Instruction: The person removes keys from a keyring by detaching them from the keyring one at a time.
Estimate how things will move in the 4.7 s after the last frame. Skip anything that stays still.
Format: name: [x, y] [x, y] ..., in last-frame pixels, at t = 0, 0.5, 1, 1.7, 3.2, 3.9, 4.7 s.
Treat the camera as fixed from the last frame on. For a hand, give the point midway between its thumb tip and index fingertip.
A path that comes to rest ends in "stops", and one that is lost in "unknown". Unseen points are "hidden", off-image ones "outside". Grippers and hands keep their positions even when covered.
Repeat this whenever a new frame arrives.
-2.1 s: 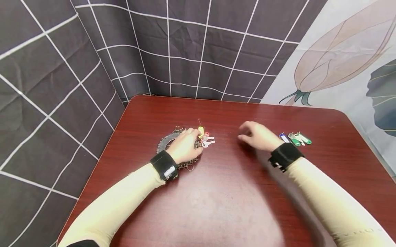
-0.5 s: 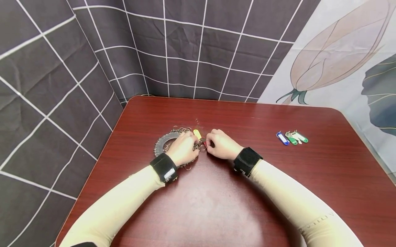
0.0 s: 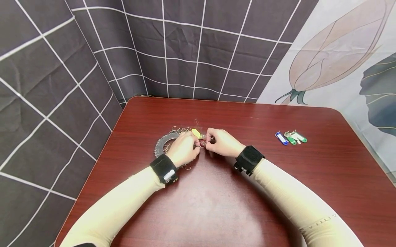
left hand: [200, 148] [199, 145] [199, 145] [204, 147] [204, 139] stops

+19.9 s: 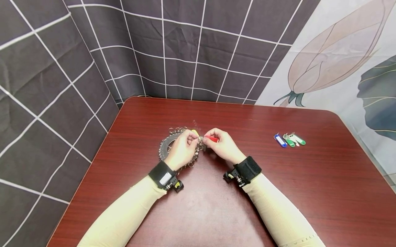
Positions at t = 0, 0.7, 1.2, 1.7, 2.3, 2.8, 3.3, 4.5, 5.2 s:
key with red tag: [212, 140] [212, 140] [212, 138] [211, 140] [213, 138] [212, 139] [211, 138] [262, 136] [265, 139]
right hand: [207, 140] [207, 140] [207, 138] [206, 139] [207, 137] [207, 138] [207, 138] [265, 133] [269, 136]

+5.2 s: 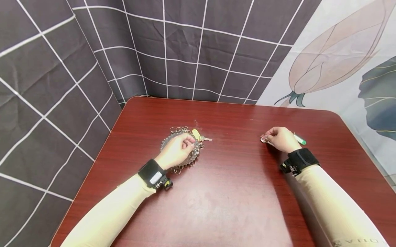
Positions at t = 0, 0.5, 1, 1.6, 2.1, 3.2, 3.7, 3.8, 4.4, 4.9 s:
key with yellow tag: [197, 134] [197, 134] [197, 136] [197, 135] [207, 139] [212, 143] stops
left hand: [196, 144] [200, 139] [198, 137] [198, 138] [201, 142] [204, 146] [206, 147] [206, 147] [203, 140] [200, 137]
right hand: [270, 136] [244, 136] [206, 138] [204, 140] [210, 145] [214, 145] [214, 140] [214, 139] [210, 141] [209, 142]

